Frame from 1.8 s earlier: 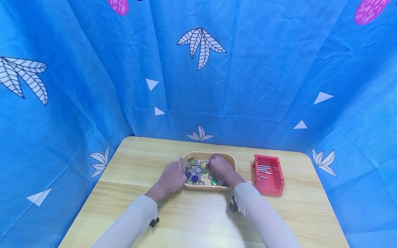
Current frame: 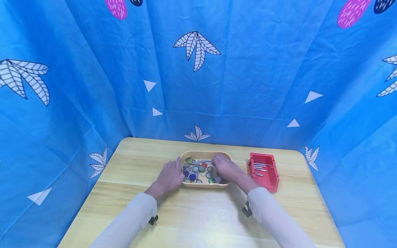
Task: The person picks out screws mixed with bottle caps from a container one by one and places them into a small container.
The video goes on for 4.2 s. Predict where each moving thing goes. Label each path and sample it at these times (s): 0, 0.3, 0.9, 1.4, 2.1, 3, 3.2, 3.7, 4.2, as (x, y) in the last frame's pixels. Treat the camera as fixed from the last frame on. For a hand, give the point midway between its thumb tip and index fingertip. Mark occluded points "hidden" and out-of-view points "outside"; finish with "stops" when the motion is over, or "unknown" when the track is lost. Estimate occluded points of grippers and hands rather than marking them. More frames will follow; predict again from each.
silver screw: (208, 163) (211, 162) (219, 162) (227, 162) (239, 161) (258, 160) (259, 160) (260, 161) hidden
right hand: (212, 167) (215, 165) (222, 165) (230, 164) (242, 163) (260, 162) (261, 162) (263, 162) unknown

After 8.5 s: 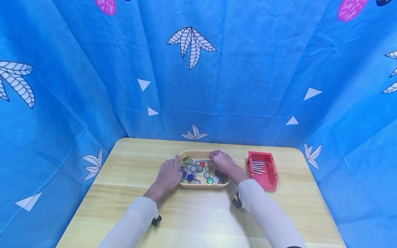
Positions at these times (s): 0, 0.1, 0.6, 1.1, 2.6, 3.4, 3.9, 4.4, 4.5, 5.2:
silver screw: (205, 160) (205, 160) (205, 160) (204, 160) (205, 160) (210, 156) (215, 156) (226, 157) (230, 157) (248, 159)
right hand: (208, 161) (208, 161) (209, 161) (210, 162) (208, 161) (213, 158) (219, 158) (230, 159) (233, 158) (253, 162)

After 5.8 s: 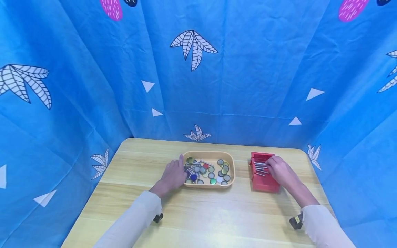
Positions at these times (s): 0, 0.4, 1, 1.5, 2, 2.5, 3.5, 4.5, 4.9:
right hand: (265, 166) (266, 165) (265, 163) (263, 165) (262, 168) (262, 166) (239, 152) (214, 160) (212, 163)

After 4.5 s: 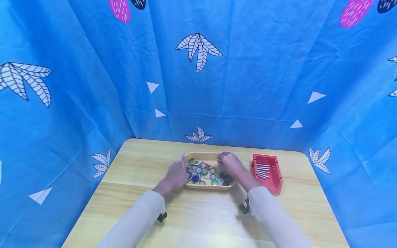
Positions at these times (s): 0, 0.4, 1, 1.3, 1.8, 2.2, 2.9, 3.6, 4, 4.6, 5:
silver screw: hidden hidden hidden hidden (205, 163) (206, 164) (214, 163) (231, 163) (244, 163) (258, 162) (263, 162)
right hand: (216, 162) (214, 164) (210, 168) (209, 169) (208, 167) (208, 167) (217, 166) (234, 167) (246, 167) (262, 166) (267, 166)

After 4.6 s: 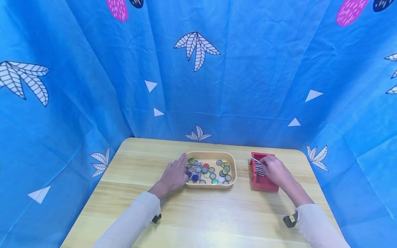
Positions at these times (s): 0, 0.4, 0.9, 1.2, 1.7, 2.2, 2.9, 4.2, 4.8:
silver screw: (256, 160) (261, 160) (263, 161) (264, 161) (263, 161) (260, 162) (258, 163) hidden hidden
right hand: (260, 164) (265, 164) (266, 165) (267, 165) (268, 165) (266, 165) (261, 167) (257, 159) (229, 154)

